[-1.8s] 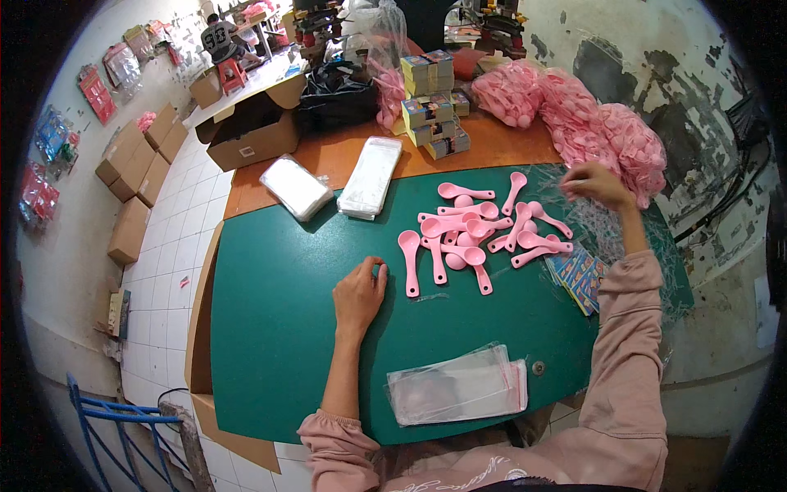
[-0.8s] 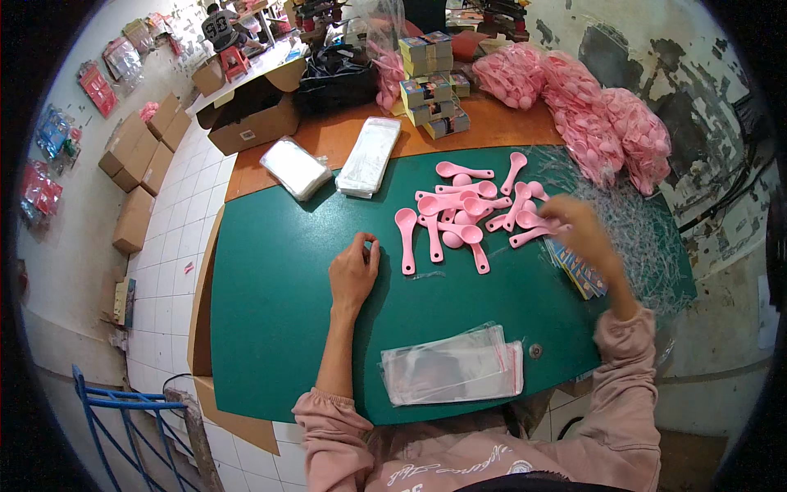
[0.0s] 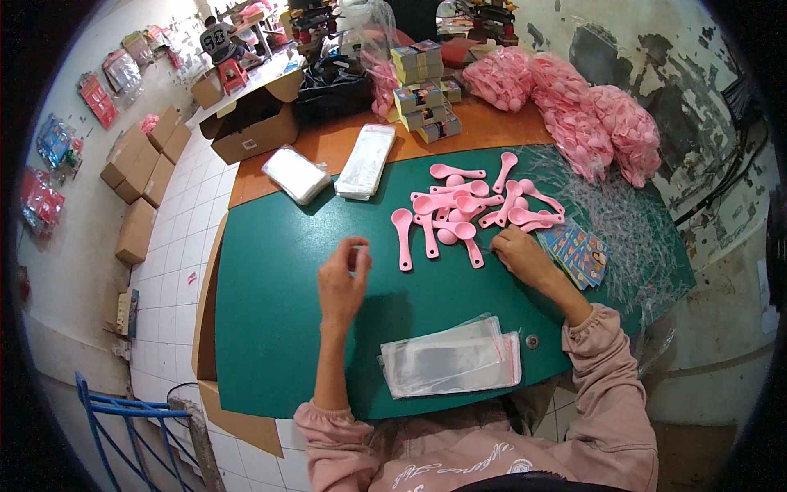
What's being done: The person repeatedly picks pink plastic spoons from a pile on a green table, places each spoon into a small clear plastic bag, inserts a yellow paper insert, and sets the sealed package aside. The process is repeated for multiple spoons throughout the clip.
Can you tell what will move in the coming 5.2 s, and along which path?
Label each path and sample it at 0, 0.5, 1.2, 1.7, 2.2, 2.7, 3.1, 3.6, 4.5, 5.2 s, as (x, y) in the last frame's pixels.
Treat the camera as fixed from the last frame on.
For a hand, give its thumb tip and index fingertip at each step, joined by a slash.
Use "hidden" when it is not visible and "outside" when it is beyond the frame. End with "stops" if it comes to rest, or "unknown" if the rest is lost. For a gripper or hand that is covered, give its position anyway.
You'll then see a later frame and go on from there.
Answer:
pink plastic spoon: (453, 228) (453, 228) (438, 228) (462, 242) (452, 273) (457, 270) (448, 263) (427, 290) (392, 312) (388, 314)
clear plastic bag: (441, 354) (438, 355) (437, 322) (433, 332) (401, 319) (381, 298) (404, 300) (424, 289) (399, 296) (398, 299)
clear plastic bag: hidden hidden (437, 358) (437, 358) (415, 330) (418, 319) stops
picture card with yellow back: hidden hidden hidden hidden hidden hidden hidden hidden (571, 233) (588, 180)
small stack of blue picture cards: (575, 253) (575, 253) (575, 253) (575, 253) (575, 253) (575, 253) (575, 253) (575, 253) (556, 233) (542, 236)
left hand: (364, 249)/(364, 245) (453, 341)/(444, 321) (429, 315)/(434, 306) (437, 315)/(434, 310) (408, 284)/(406, 275) (382, 267)/(377, 246) (417, 285)/(414, 262) (421, 285)/(435, 296) (384, 269)/(409, 270) (393, 265)/(408, 274)
right hand: (497, 257)/(491, 249) (593, 189)/(589, 178) (435, 235)/(431, 226) (457, 251)/(457, 245) (463, 250)/(463, 235) (467, 247)/(470, 239) (473, 242)/(480, 234) (453, 262)/(452, 253) (562, 243)/(577, 229) (604, 169)/(607, 165)

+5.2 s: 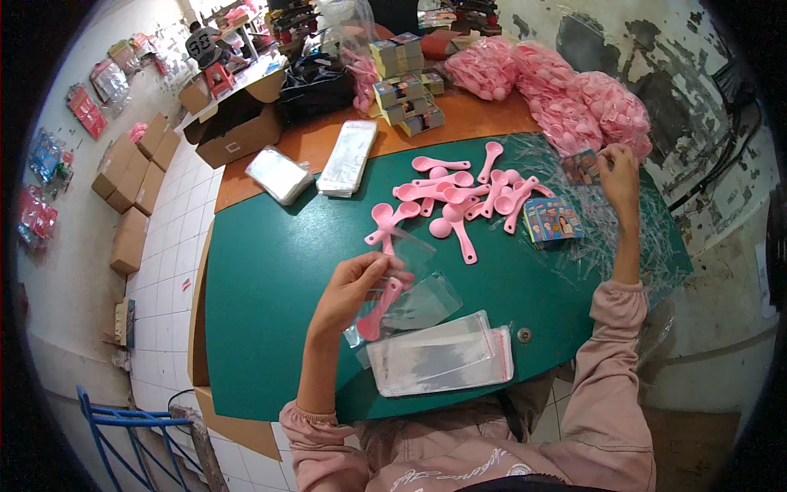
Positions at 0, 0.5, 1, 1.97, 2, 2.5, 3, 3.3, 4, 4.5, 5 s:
pink plastic spoon: (379, 309) (380, 308) (380, 310) (388, 309) (388, 309) (387, 303) (402, 328) (403, 311) (423, 304) (423, 310) (424, 316)
clear plastic bag: (387, 293) (386, 290) (386, 292) (394, 294) (394, 294) (393, 294) (407, 316) (413, 299) stops
picture card with yellow back: (582, 169) (541, 218) (544, 211) (474, 196) (461, 203) (443, 248) (425, 292) (398, 291) (404, 278) (406, 282) (411, 283)
left hand: (382, 259)/(398, 268) (379, 255)/(396, 269) (383, 256)/(399, 272) (397, 257)/(412, 267) (399, 257)/(413, 266) (402, 254)/(414, 265) (423, 288)/(407, 247) (395, 308)/(391, 268) (404, 318)/(428, 316) (392, 317)/(400, 304) (404, 339)/(384, 293)
right hand: (598, 156)/(601, 153) (544, 234)/(545, 215) (571, 219)/(574, 201) (505, 185)/(504, 173) (490, 193)/(489, 181) (468, 226)/(466, 215) (429, 291)/(431, 278) (432, 291)/(429, 282) (435, 341)/(427, 321) (417, 356)/(414, 341) (435, 372)/(434, 357)

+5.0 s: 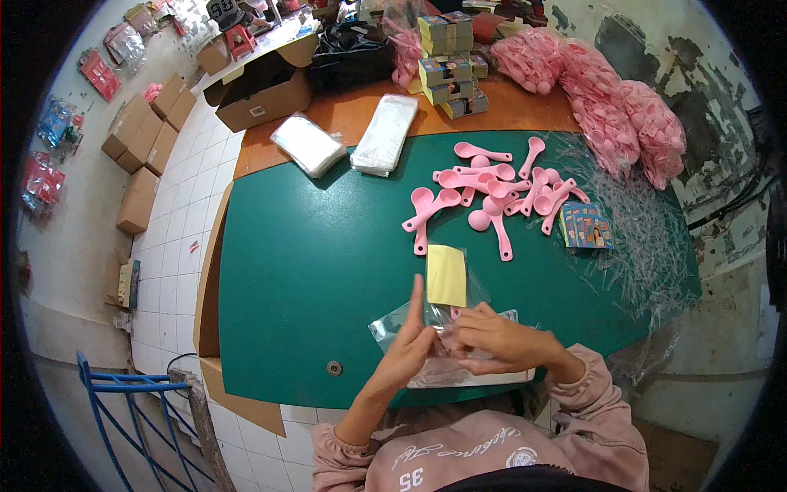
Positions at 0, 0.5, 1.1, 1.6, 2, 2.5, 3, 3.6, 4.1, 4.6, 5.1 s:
pink plastic spoon: (455, 310) (450, 311) (449, 313) (451, 316) (453, 312) (455, 325) (465, 346) (469, 353) (303, 303) (265, 303) (265, 303)
pink plastic spoon: (498, 226) (498, 226) (498, 226) (498, 226) (498, 226) (498, 226) (498, 226) (498, 226) (506, 229) (525, 259) (502, 275)
clear plastic bag: (446, 290) (439, 293) (437, 297) (436, 300) (436, 299) (440, 308) (450, 321) (450, 323) (283, 291) (252, 288) (252, 288)
clear plastic bag: (423, 315) (423, 315) (423, 315) (423, 315) (423, 315) (423, 315) (423, 315) (423, 315) (423, 315) (429, 302) (447, 296)
picture card with yellow back: (446, 276) (438, 279) (436, 281) (435, 284) (433, 284) (437, 294) (449, 313) (449, 318) (277, 288) (250, 284) (250, 284)
left hand: (431, 330)/(414, 281) (430, 348)/(410, 294) (427, 343)/(405, 294) (431, 350)/(413, 299) (432, 351)/(424, 301) (432, 363)/(456, 340) (439, 365)/(430, 356) (436, 358)/(431, 346) (280, 315)/(266, 294) (459, 298)/(452, 272) (455, 292)/(451, 274)
right hand: (462, 368)/(463, 353) (459, 356)/(458, 340) (483, 360)/(482, 343) (446, 364)/(442, 350) (526, 308)/(528, 298) (470, 353)/(464, 326) (469, 361)/(472, 350) (475, 346)/(477, 338) (507, 246)/(513, 229) (548, 251)/(552, 239) (531, 257)/(536, 246)

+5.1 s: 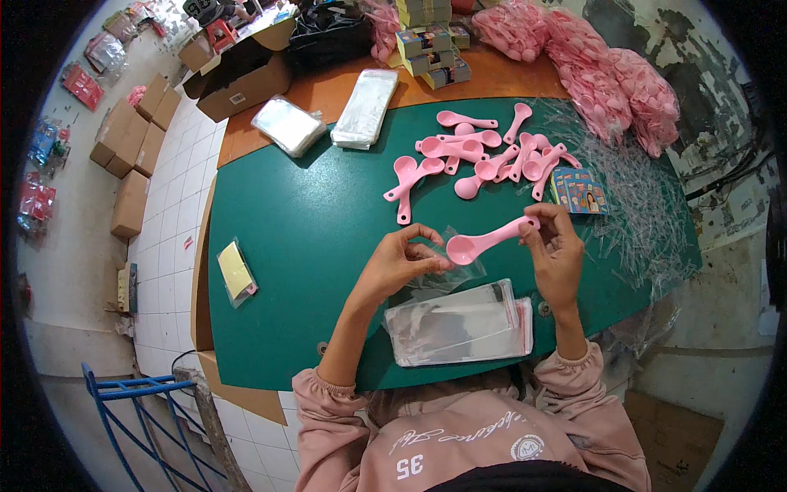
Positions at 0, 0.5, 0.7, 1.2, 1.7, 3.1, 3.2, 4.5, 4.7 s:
pink plastic spoon: (489, 240) (459, 261) (457, 256) (406, 281) (403, 282) (426, 299) (429, 296) (453, 290) (454, 290)
clear plastic bag: (437, 268) (442, 265) (440, 257) (425, 254) (423, 256) (441, 286) (443, 284) (445, 269) (445, 270)
picture card with yellow back: (590, 197) (590, 197) (590, 197) (587, 197) (588, 190) (457, 263) (456, 261) (441, 253) (440, 254)
left hand: (445, 264)/(440, 245) (452, 259)/(456, 235) (434, 247)/(449, 259) (413, 225)/(437, 242) (411, 228)/(435, 248) (453, 260)/(453, 227) (455, 259)/(451, 216) (436, 316)/(410, 273) (438, 320)/(409, 271)
right hand: (523, 223)/(528, 212) (483, 233)/(493, 224) (486, 226)/(494, 221) (601, 193)/(612, 187) (602, 188)/(604, 186) (478, 260)/(479, 241) (474, 259)/(476, 240) (462, 333)/(456, 316) (459, 336)/(455, 322)

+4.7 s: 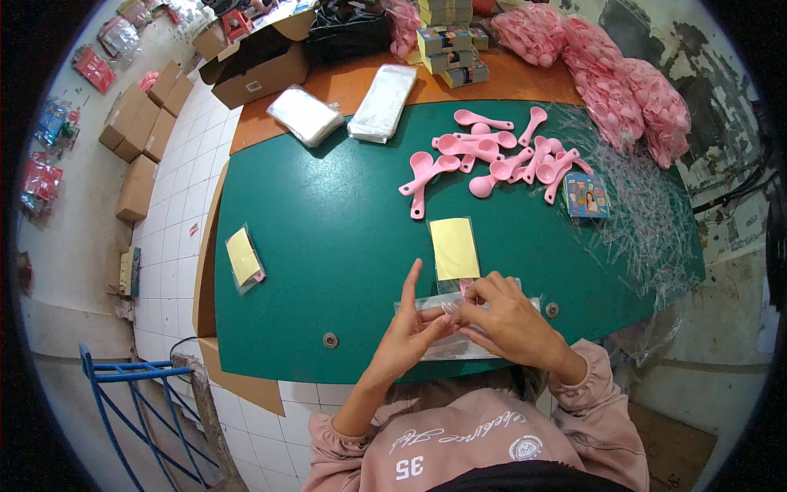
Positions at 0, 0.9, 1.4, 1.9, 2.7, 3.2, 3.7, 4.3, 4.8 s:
pink plastic spoon: (466, 285) (457, 287) (470, 294) (458, 274) (454, 238) (455, 237) (440, 248) (346, 259) (274, 268)
clear plastic bag: (456, 266) (446, 269) (457, 275) (444, 256) (438, 213) (436, 213) (422, 225) (247, 252) (255, 254)
picture card with yellow back: (454, 248) (446, 253) (454, 258) (441, 241) (436, 206) (434, 207) (419, 218) (244, 249) (253, 250)
left hand: (447, 316)/(419, 266) (449, 312)/(447, 279) (440, 313)/(438, 299) (433, 286)/(428, 280) (431, 253)/(422, 248) (431, 248)/(421, 232) (405, 237)/(402, 219) (293, 241)/(284, 232) (478, 297)/(474, 278)
right hand: (467, 333)/(465, 318) (557, 269)/(561, 235) (483, 314)/(487, 300) (470, 292)/(469, 272) (464, 236)/(467, 239) (465, 232)/(466, 224) (459, 240)/(449, 222) (521, 171)/(514, 157) (512, 179)/(506, 163)

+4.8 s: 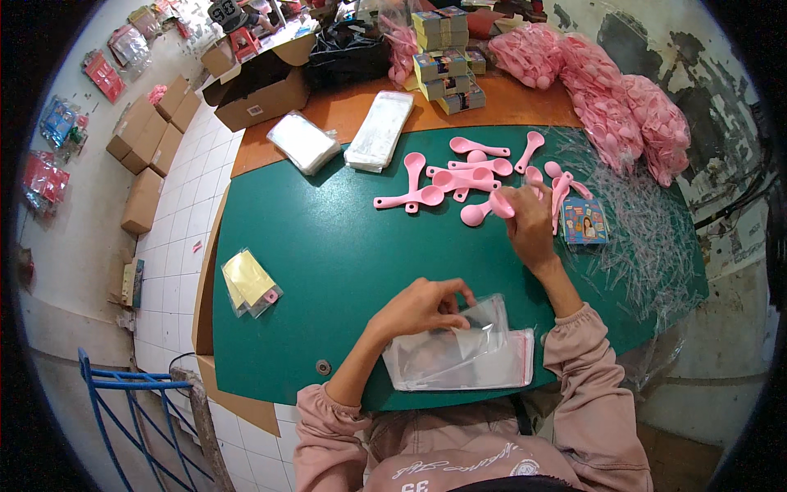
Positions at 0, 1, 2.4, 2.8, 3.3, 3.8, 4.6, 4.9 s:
pink plastic spoon: (502, 204) (470, 222) (410, 292) (410, 294) (417, 280) (426, 287) (435, 285) (447, 292)
clear plastic bag: (453, 335) (419, 279) (426, 267) (430, 271) (430, 270) (443, 272) (443, 274) (446, 285)
clear plastic bag: (448, 353) (443, 320) stops
picture card with yellow back: (587, 223) (587, 223) hidden (595, 223) (479, 229) (471, 249) (460, 262) (455, 267)
left hand: (469, 327)/(466, 308) (438, 245)/(437, 250) (426, 248)/(445, 257) (431, 253)/(447, 264) (441, 244)/(449, 257) (452, 255)/(456, 265) (454, 267)/(464, 245) (460, 276)/(450, 223)
right hand: (505, 208)/(497, 192) (492, 208)/(490, 201) (542, 209)/(543, 202) (606, 216)/(614, 206) (511, 212)/(506, 205) (500, 241)/(497, 224) (492, 274)/(484, 255) (471, 286)/(459, 269)

